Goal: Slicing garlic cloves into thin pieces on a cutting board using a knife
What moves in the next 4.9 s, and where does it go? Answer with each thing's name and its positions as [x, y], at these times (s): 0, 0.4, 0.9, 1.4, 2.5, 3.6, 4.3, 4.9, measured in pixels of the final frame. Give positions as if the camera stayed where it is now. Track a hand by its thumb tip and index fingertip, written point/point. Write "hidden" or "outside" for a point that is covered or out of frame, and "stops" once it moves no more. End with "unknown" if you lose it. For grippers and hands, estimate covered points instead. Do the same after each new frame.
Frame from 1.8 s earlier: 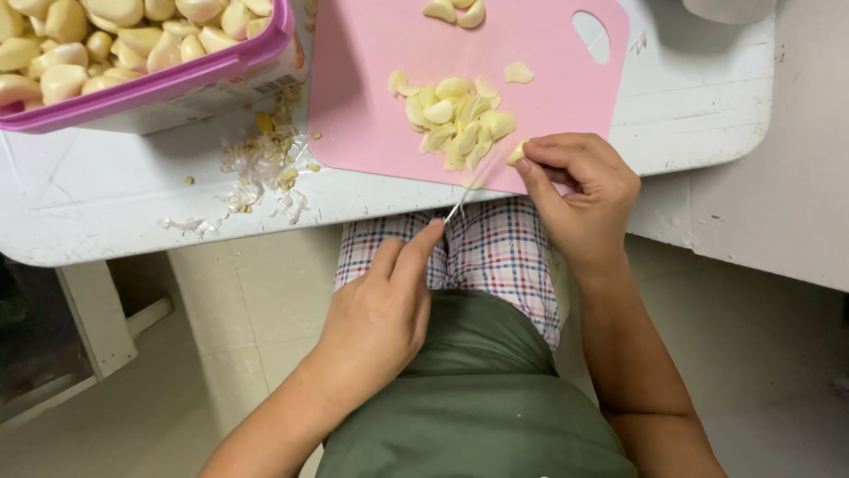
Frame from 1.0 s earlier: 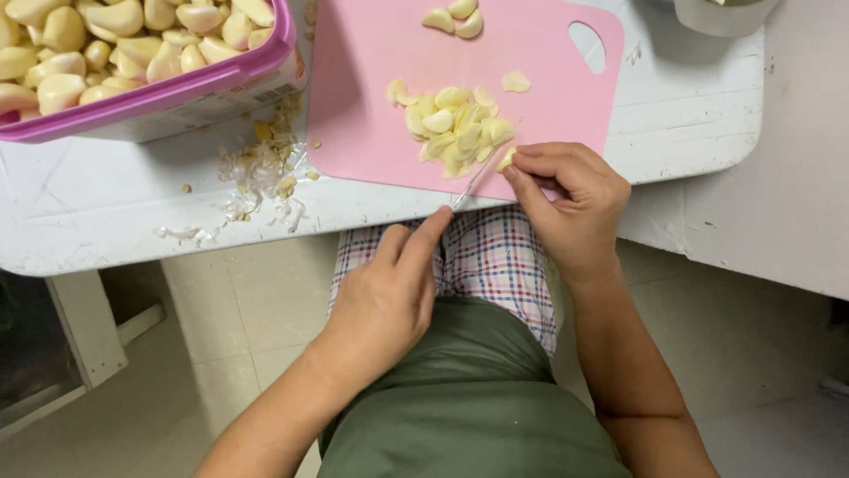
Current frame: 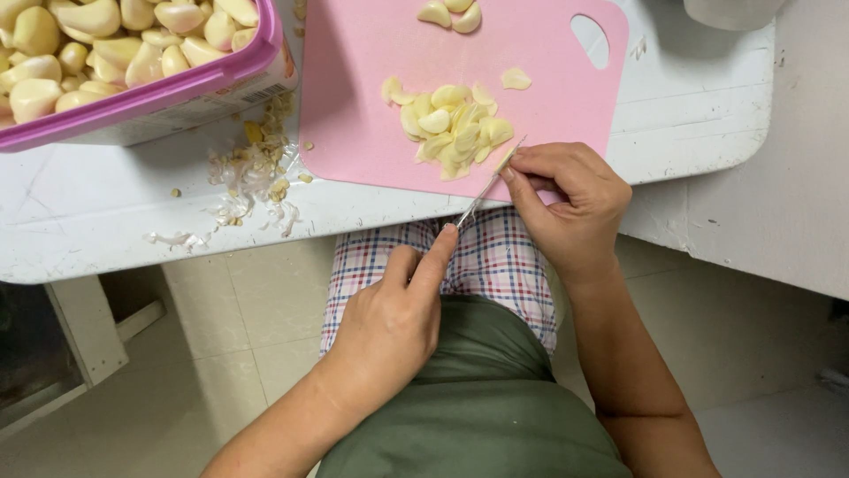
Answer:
small knife with green handle: [475, 204] [477, 203] [479, 194] [481, 191] [479, 195] [477, 204] [489, 181] [489, 193]
left hand: [428, 295]/[448, 230] [425, 297]/[451, 231] [432, 285]/[456, 218] [428, 283]/[454, 216] [425, 290]/[457, 221] [421, 292]/[453, 227] [437, 264]/[469, 200] [430, 277]/[466, 216]

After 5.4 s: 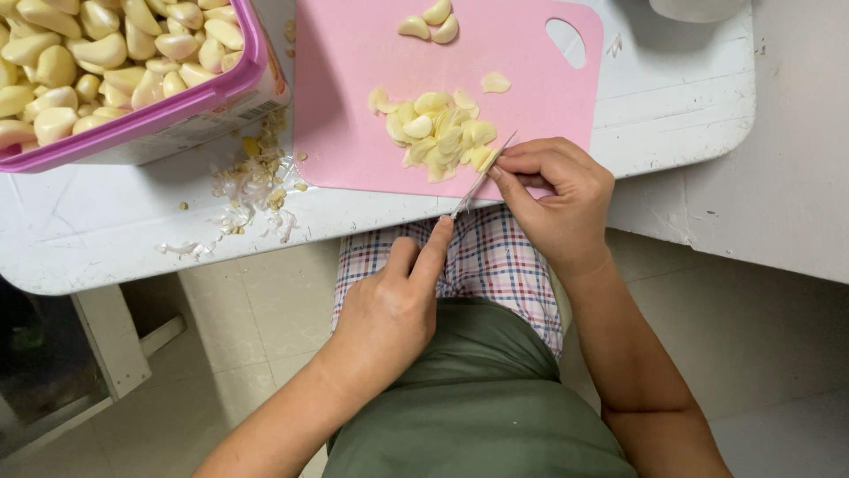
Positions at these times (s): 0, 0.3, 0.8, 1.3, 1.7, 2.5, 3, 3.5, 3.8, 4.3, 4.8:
small knife with green handle: [467, 198] [473, 188] [476, 172] [477, 189] [472, 193] [481, 171] [482, 177] [472, 195] [475, 191] [478, 188] [473, 184]
left hand: [417, 280]/[446, 219] [424, 273]/[453, 210] [430, 240]/[453, 192] [425, 271]/[455, 211] [422, 276]/[451, 215] [431, 256]/[461, 194] [429, 260]/[459, 200] [421, 278]/[450, 217] [424, 275]/[455, 213] [429, 272]/[457, 211] [420, 264]/[451, 207]

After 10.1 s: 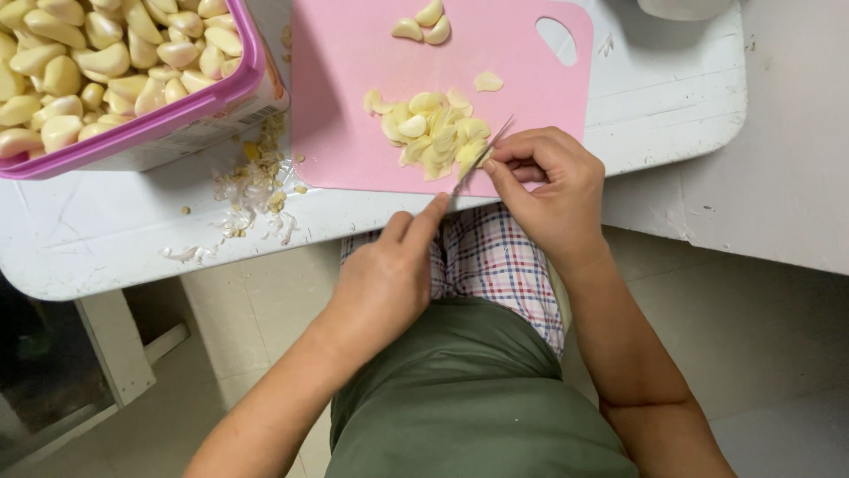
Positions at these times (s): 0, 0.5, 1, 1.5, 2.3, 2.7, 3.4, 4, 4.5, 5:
small knife with green handle: [464, 179] [459, 178] [457, 172] [405, 164] [351, 170] [371, 170] [296, 217] [302, 214] [298, 212] [294, 209]
peeled garlic clove: [484, 157] [511, 147] hidden hidden hidden hidden hidden hidden hidden hidden
plump peeled garlic clove: [430, 13] [430, 13] [430, 13] [430, 13] [447, 5] [449, 60] [326, 142] [327, 145] [327, 141] [317, 150]
curved peeled garlic clove: [438, 32] [438, 32] [438, 32] [438, 32] [447, 42] [464, 51] [488, 65] stops
left hand: [412, 248]/[444, 195] [424, 230]/[439, 188] [428, 225]/[429, 196] [377, 234]/[379, 196] [338, 247]/[315, 203] [361, 248]/[347, 208] [292, 283]/[291, 240] [295, 287]/[294, 242] [285, 287]/[292, 244] [283, 271]/[291, 232]
right hand: [488, 159]/[492, 155] [504, 154]/[520, 140] [570, 23]/[577, 7] [525, 54]/[517, 34] [444, 17]/outside [464, 54]/[448, 38] [335, 151]/[326, 135] [336, 152]/[327, 136] [337, 153]/[328, 137] [325, 158]/[312, 133]

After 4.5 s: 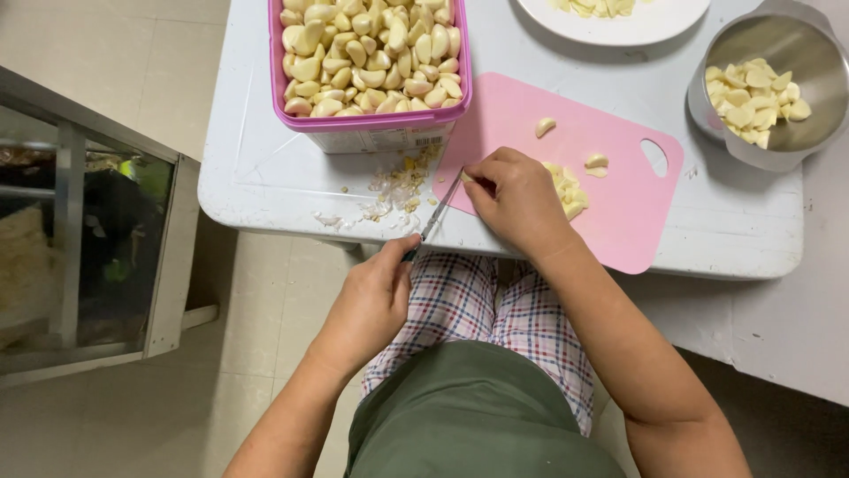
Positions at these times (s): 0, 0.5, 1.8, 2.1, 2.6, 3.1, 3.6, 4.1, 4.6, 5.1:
small knife with green handle: [436, 215] [431, 213] [544, 241] [557, 241] [555, 229] [572, 226] [563, 224] [604, 254] [600, 251] [560, 230]
plump peeled garlic clove: [467, 175] [467, 176] [595, 223] [595, 229] [587, 232] [582, 243] [576, 239] [577, 248] [576, 248] [571, 258]
left hand: [405, 268]/[420, 238] [405, 256]/[419, 230] [495, 291]/[510, 258] [506, 289]/[522, 258] [513, 279]/[533, 250] [544, 265]/[549, 242] [536, 250]/[559, 231] [560, 276]/[583, 241] [550, 274]/[583, 248] [527, 258]/[550, 229]
right hand: [470, 186]/[467, 173] [468, 184]/[467, 164] [597, 236]/[603, 211] [594, 243]/[603, 217] [592, 245]/[590, 215] [584, 256]/[585, 230] [595, 248]/[579, 230] [591, 260]/[584, 237] [585, 262]/[581, 240] [583, 265]/[577, 248]

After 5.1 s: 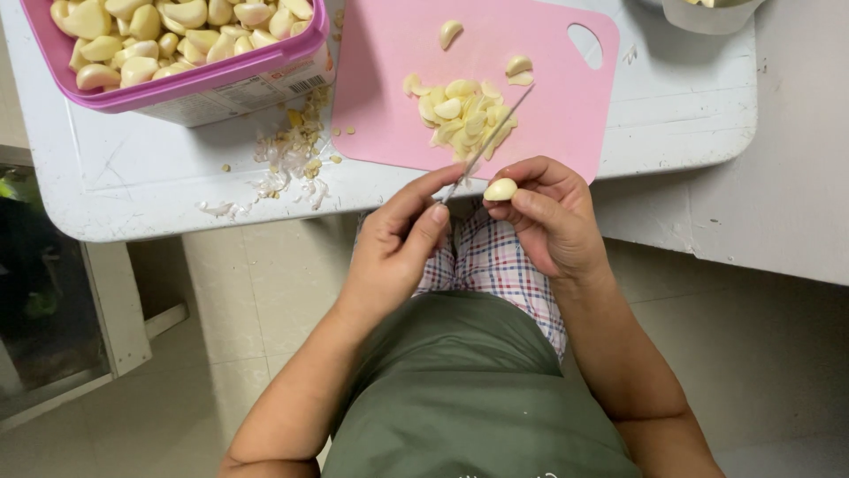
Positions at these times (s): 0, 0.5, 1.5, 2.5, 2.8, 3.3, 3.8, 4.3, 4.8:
small knife with green handle: [471, 166] [405, 158] [316, 113] [486, 181] [489, 175] [489, 179] [488, 181] [488, 180] [493, 174]
plump peeled garlic clove: [500, 190] [507, 190] [530, 138] [521, 140] stops
left hand: [441, 208]/[460, 168] [382, 204]/[395, 162] [314, 185]/[296, 127] [449, 240]/[472, 195] [446, 242]/[471, 195] [446, 248]/[472, 200] [444, 255]/[473, 199] [442, 254]/[473, 199] [445, 252]/[476, 193]
right hand: [514, 196]/[506, 177] [509, 209]/[514, 183] [532, 151]/[542, 131] [523, 147]/[530, 131] stops

